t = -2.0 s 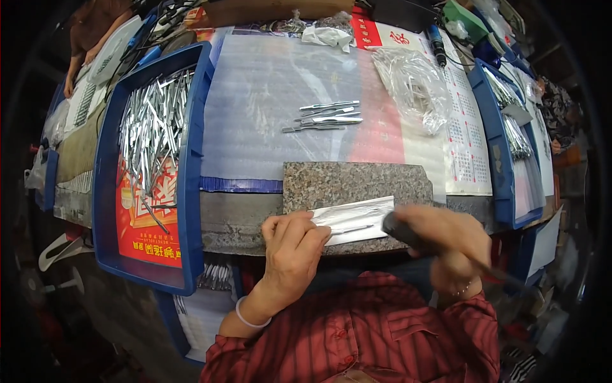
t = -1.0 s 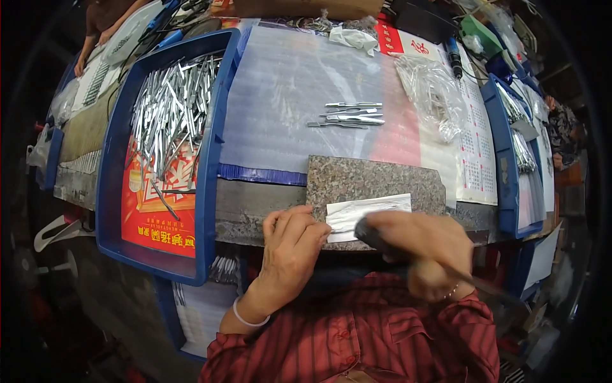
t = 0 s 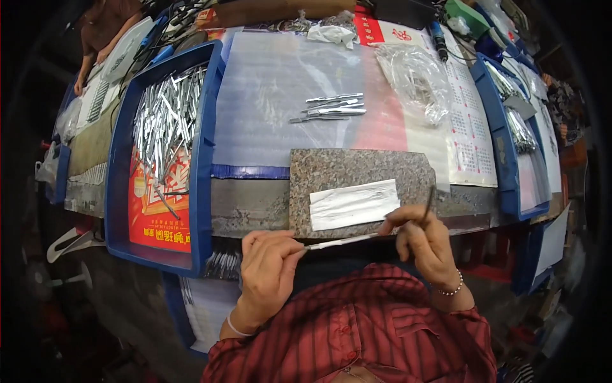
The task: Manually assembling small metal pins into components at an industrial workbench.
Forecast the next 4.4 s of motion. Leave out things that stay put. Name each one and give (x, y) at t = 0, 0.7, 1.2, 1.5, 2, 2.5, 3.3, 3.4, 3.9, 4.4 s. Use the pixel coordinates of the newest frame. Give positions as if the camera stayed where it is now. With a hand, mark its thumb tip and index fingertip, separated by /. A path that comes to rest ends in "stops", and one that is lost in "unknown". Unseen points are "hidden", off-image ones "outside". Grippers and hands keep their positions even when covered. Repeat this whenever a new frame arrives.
small dark hammer with thin handle: (427, 211) (409, 242) (407, 257) (451, 225) (383, 241) (389, 224) (411, 247) (390, 258) (439, 216) (477, 174)
slim shiny metal component: (341, 241) (350, 269) (355, 276) (372, 244) (339, 220) (340, 222) (223, 288) (193, 301) hidden hidden
left hand: (299, 253)/(298, 248) (322, 279)/(327, 268) (332, 281)/(333, 275) (331, 253)/(332, 248) (326, 233)/(327, 221) (324, 233)/(325, 225) (214, 300)/(212, 299) (196, 308)/(195, 307) (184, 306)/(180, 302) (317, 240)/(328, 230)
right hand: (408, 226)/(391, 221) (375, 260)/(371, 251) (377, 267)/(372, 260) (424, 231)/(405, 226) (343, 244)/(345, 215) (356, 228)/(350, 212) (386, 257)/(380, 255) (368, 264)/(361, 263) (361, 277)/(357, 270) (456, 175)/(450, 174)

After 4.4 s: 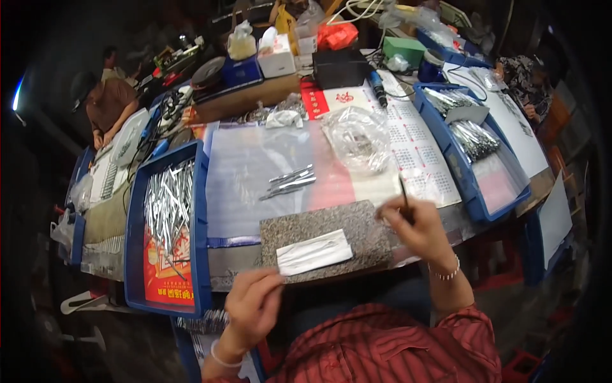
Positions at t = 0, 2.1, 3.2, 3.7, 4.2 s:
small dark hammer with thin handle: (406, 203) (322, 121) (356, 122) (363, 133) (414, 263)
clear plastic bag of small pins: (359, 140) (333, 148) (349, 138) (349, 142) (350, 143)
left hand: (277, 285)/(280, 276) (344, 186)/(347, 175) (343, 175)/(346, 158) (331, 156)/(330, 141) (278, 185)/(274, 178)
right hand: (384, 211)/(382, 212) (336, 124)/(338, 121) (369, 130)/(360, 119) (372, 147)/(365, 137) (399, 270)/(394, 266)

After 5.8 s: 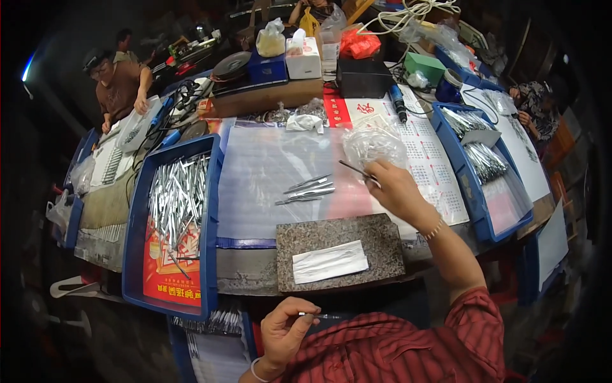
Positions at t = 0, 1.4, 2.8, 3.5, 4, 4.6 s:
small dark hammer with thin handle: (361, 173) (381, 335) (366, 264) (356, 288) (348, 255) (391, 262)
slim shiny metal component: (320, 316) (351, 307) (324, 265) (310, 270) stops
left hand: (310, 313)/(313, 308) (343, 298)/(350, 292) (307, 274)/(308, 266) (290, 277)/(289, 269) (293, 278)/(291, 271) (286, 281)/(284, 277)
right hand: (370, 187)/(368, 180) (367, 325)/(363, 309) (337, 268)/(337, 259) (304, 284)/(306, 266) (332, 254)/(324, 249) (381, 253)/(366, 258)

